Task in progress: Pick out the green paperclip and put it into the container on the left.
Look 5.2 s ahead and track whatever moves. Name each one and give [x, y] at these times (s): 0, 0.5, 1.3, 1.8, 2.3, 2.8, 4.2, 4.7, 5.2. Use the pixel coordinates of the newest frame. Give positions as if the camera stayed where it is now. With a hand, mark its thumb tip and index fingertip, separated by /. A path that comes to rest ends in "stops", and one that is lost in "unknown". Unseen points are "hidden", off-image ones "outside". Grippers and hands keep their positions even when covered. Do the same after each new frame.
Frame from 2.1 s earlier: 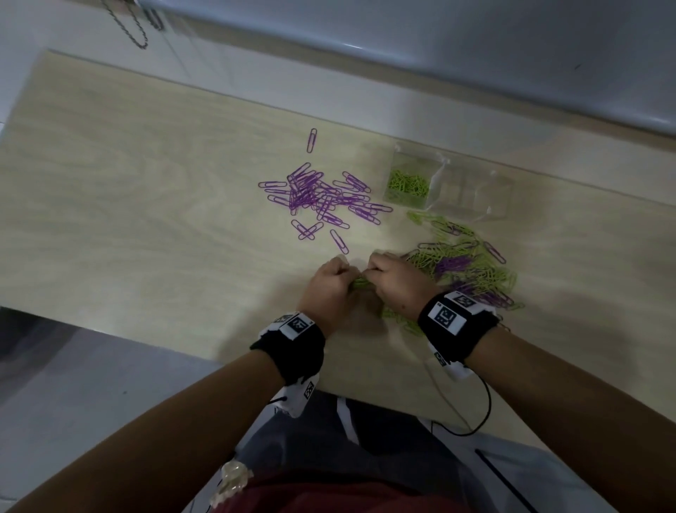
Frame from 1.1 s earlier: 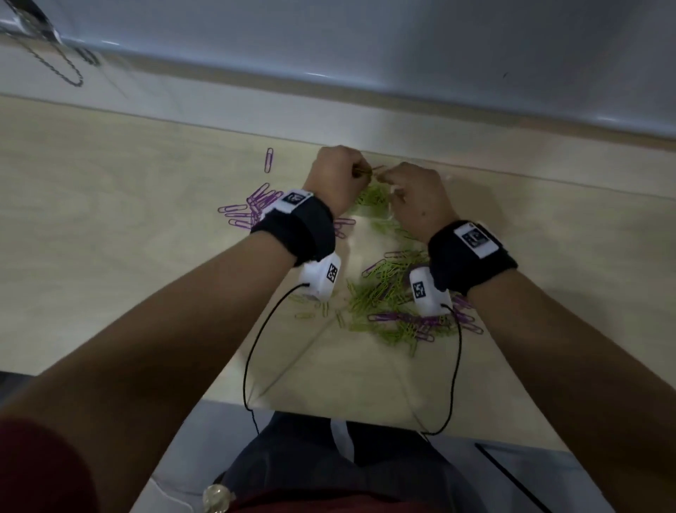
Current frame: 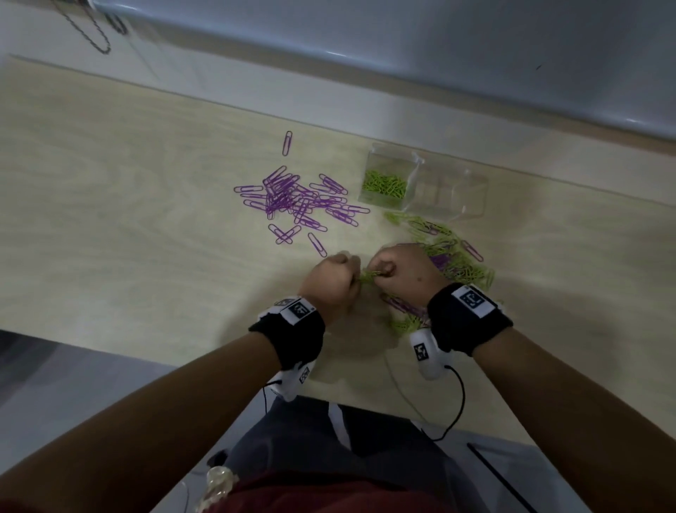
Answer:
small bunch of green paperclips: [370, 275] [417, 147] hidden hidden hidden hidden hidden hidden hidden
left hand: [358, 284]/[351, 279] [363, 243]/[359, 244] [378, 263]/[381, 254] [374, 240]/[377, 243] [413, 277]/[410, 249] [349, 221]/[344, 208] [384, 260]/[377, 260] [387, 265]/[377, 260] [394, 246]/[390, 249]
right hand: [376, 279]/[371, 276] [410, 156]/[416, 144] [418, 246]/[405, 237] [426, 262]/[427, 268] [434, 235]/[432, 236] [425, 266]/[415, 264] [432, 265]/[432, 264] [438, 244]/[439, 245] [442, 242]/[443, 245]

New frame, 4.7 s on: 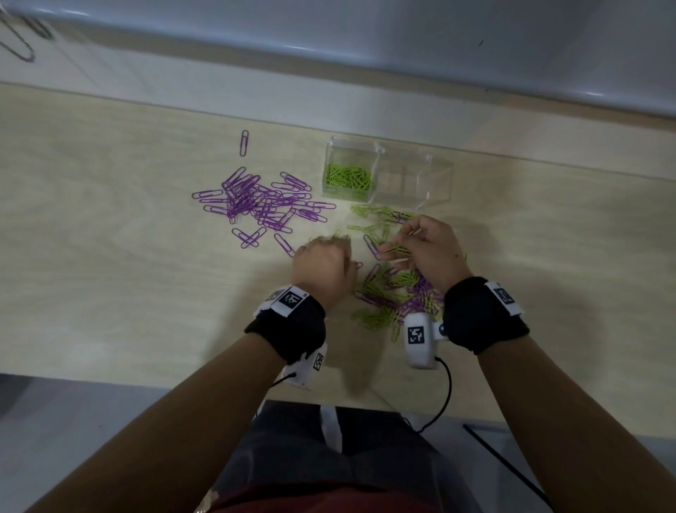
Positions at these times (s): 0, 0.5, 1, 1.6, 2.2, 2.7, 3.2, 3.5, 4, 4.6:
few green paperclips: [399, 252] [399, 249] [380, 249] hidden hidden hidden hidden hidden hidden hidden
small bunch of green paperclips: hidden hidden [330, 271] [337, 271] [356, 266] [376, 188] hidden hidden hidden hidden
small bunch of green paperclips: hidden hidden hidden hidden hidden [345, 264] [345, 264] [345, 264] [341, 269] [370, 175]
left hand: [352, 260]/[343, 256] [356, 240]/[351, 243] [297, 206]/[293, 197] [328, 292]/[325, 262] [326, 272]/[322, 281] [341, 170]/[341, 171] [306, 157]/[325, 157] [338, 283]/[328, 243] [338, 276]/[337, 268] [334, 225]/[344, 227]
right hand: [400, 234]/[401, 235] [403, 232]/[404, 234] [367, 248]/[376, 247] [346, 259]/[344, 257] [355, 265]/[352, 267] [375, 180]/[376, 174] [395, 167]/[375, 164] [369, 269]/[365, 245] [364, 287]/[360, 277] [371, 177]/[373, 168]

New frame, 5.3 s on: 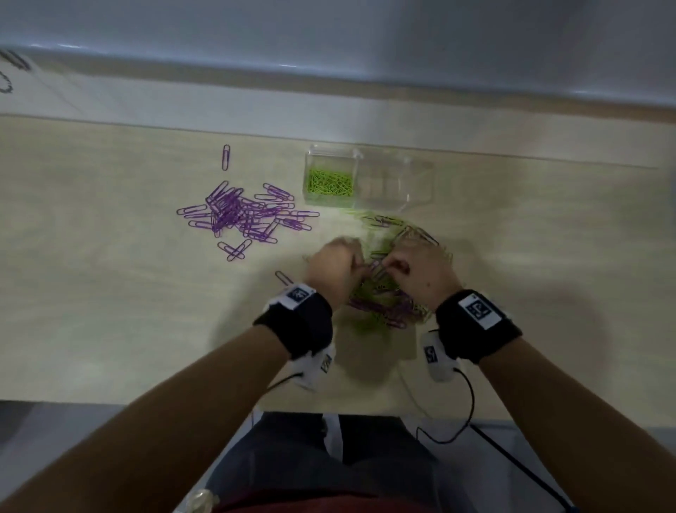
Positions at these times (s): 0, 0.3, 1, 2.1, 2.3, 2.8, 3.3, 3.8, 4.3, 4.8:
purple paperclip: hidden hidden [317, 250] [296, 246] stops
purple paperclip: hidden hidden hidden [353, 307] [351, 299] [262, 242] hidden hidden hidden hidden
purple paperclip: hidden hidden hidden [377, 304] [384, 300] [305, 233] hidden hidden hidden hidden
purple paperclip: hidden hidden hidden hidden hidden hidden hidden [387, 318] [486, 291] [498, 294]
left hand: [366, 269]/[359, 268] [358, 274]/[355, 270] [259, 242]/[262, 234] [347, 316]/[336, 306] [335, 303]/[328, 300] [246, 249]/[247, 242] [375, 324]/[377, 314] [374, 321]/[377, 303] [381, 310]/[384, 298] [371, 302]/[370, 290]
right hand: [387, 268]/[384, 270] [401, 275]/[390, 271] [328, 251]/[333, 251] [383, 307]/[392, 304] [396, 301]/[402, 299] [316, 239]/[318, 235] [406, 315]/[399, 313] [394, 332]/[404, 327] [486, 304]/[488, 296] [410, 320]/[420, 321]

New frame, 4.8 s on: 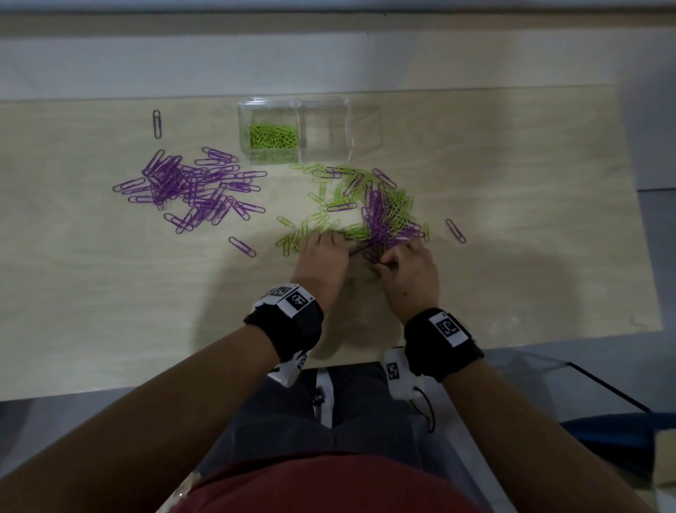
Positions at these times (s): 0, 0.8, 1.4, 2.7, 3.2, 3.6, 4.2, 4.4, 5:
left hand: [335, 256]/[333, 245] [294, 202]/[293, 195] [332, 237]/[326, 236] [404, 173]/[399, 173] [394, 268]/[394, 249] [377, 261]/[376, 263] [383, 259]/[374, 243] [373, 250]/[366, 244] [413, 221]/[408, 217]
right hand: [376, 269]/[386, 268] [383, 225]/[395, 226] [384, 232]/[392, 232] [452, 223]/[452, 222] [417, 268]/[417, 251] [417, 266]/[425, 258] [417, 261]/[423, 252] [416, 261]/[426, 256] [480, 237]/[488, 237]

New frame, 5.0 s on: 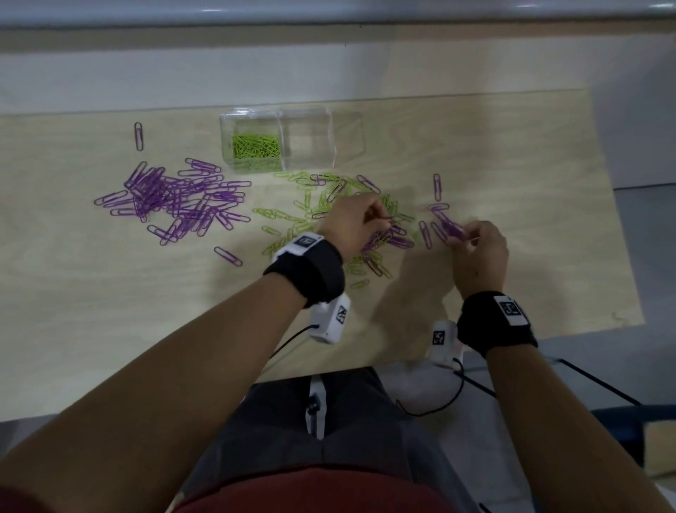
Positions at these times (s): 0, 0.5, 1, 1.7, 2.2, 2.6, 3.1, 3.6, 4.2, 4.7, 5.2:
left hand: [386, 226]/[381, 221] [328, 260]/[327, 247] [321, 219]/[321, 218] [392, 232]/[395, 224] [326, 257]/[321, 249] [343, 219]/[342, 215] [385, 215]/[393, 210] [329, 254]/[335, 244] [269, 258]/[274, 239] [283, 250]/[288, 239] [269, 260]/[274, 246]
right hand: [454, 239]/[462, 239] [360, 252]/[362, 240] [385, 223]/[384, 226] [433, 243]/[432, 245] [367, 265]/[373, 268] [400, 248]/[397, 250] [451, 236]/[447, 236] [359, 251]/[357, 244] [403, 232]/[410, 239] [336, 255]/[339, 257] [301, 245]/[304, 249]

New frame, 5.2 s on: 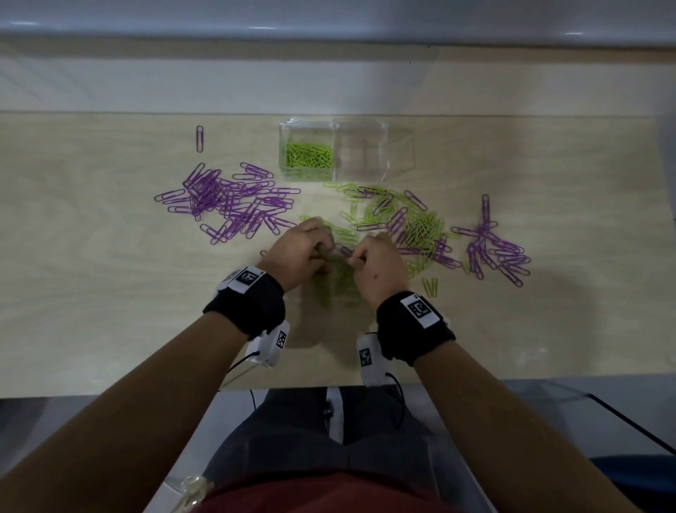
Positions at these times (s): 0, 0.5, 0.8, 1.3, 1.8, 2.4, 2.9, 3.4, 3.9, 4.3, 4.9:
bunch of green paperclips: [334, 275] [334, 275] [334, 275] [349, 270] [352, 259] [303, 134] [327, 154] hidden hidden hidden hidden
bunch of green paperclips: hidden hidden hidden hidden hidden [357, 264] [357, 264] [357, 264] [363, 268] [377, 203] hidden
few green paperclips: hidden hidden hidden hidden hidden hidden hidden hidden [354, 271] [337, 254] [321, 142]
left hand: [320, 267]/[328, 254] [336, 257]/[341, 239] [333, 314]/[316, 230] [335, 287]/[345, 255] [337, 264]/[340, 263] [305, 138]/[302, 135] [324, 164]/[326, 152] [334, 296]/[335, 247] [351, 286]/[348, 276] [337, 254]/[337, 258] [324, 142]/[320, 141]
right hand: [353, 256]/[356, 260] [470, 274]/[470, 273] [425, 319]/[448, 288] [352, 293]/[357, 262] [371, 261]/[373, 256] [322, 145]/[315, 133] [338, 299]/[337, 256] [367, 305]/[380, 256] [374, 272]/[374, 273] [365, 209]/[365, 212] [380, 198]/[374, 198]

